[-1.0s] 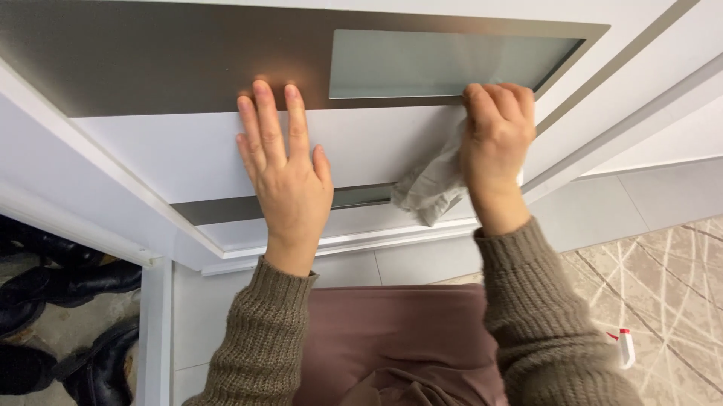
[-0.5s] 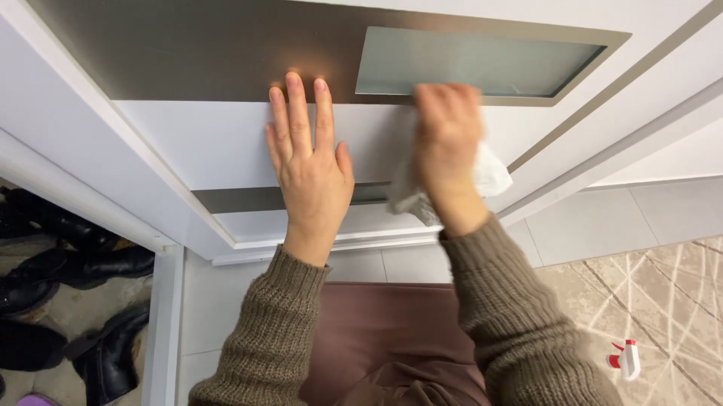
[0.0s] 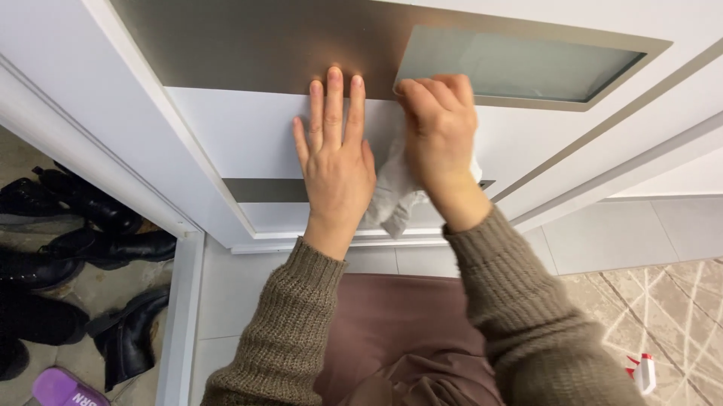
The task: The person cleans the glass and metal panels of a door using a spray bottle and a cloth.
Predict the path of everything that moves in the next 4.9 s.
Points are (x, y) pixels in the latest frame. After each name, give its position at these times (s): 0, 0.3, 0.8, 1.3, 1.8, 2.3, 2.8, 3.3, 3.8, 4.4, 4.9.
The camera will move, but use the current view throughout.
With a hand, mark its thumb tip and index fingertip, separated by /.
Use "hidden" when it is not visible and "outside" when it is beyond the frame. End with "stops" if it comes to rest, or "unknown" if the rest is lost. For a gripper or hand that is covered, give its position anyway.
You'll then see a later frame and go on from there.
white cleaning cloth: (393, 189) (388, 183) (397, 185) (528, 181) (418, 177) (541, 189) (430, 178) (399, 179) (526, 185) (608, 218) (546, 215)
left hand: (352, 138)/(356, 81) (345, 134)/(354, 84) (344, 137)/(358, 85) (350, 147)/(354, 85) (361, 148)/(355, 84) (357, 149)/(351, 86) (359, 149)/(353, 83) (354, 150)/(354, 84) (351, 154)/(349, 87) (362, 153)/(350, 89) (530, 217)/(540, 188)
right hand: (421, 89)/(404, 92) (402, 89)/(395, 93) (411, 88)/(404, 87) (574, 99)/(570, 103) (450, 94)/(436, 89) (577, 103)/(570, 103) (478, 97)/(467, 90) (418, 92)/(403, 93) (554, 113)/(545, 98) (665, 145)/(667, 138) (599, 171)/(598, 161)

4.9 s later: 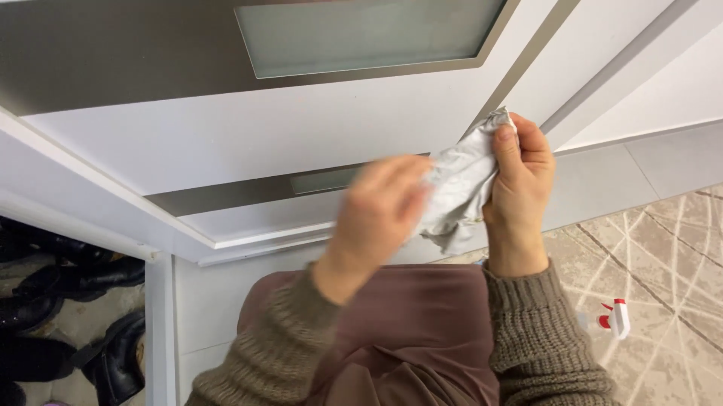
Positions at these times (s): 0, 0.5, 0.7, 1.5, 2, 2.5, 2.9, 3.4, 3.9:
white cleaning cloth: (461, 183) (431, 193) (415, 197) (398, 249) (392, 249) (400, 212) (423, 112) (417, 109) (317, 119)
left hand: (425, 189)/(427, 158) (402, 158)/(405, 158) (401, 168)/(405, 170) (386, 213)/(381, 218) (393, 210)/(390, 216) (384, 158)/(385, 156) (345, 148)/(354, 141) (327, 173)/(335, 167) (270, 175)/(273, 167)
right hand: (501, 129)/(501, 118) (468, 154)/(487, 117) (438, 170)/(457, 140) (397, 225)/(400, 206) (401, 225)/(398, 219) (426, 146)/(435, 141) (497, 18)/(491, 39) (494, 8)/(489, 34) (374, 26)/(375, 34)

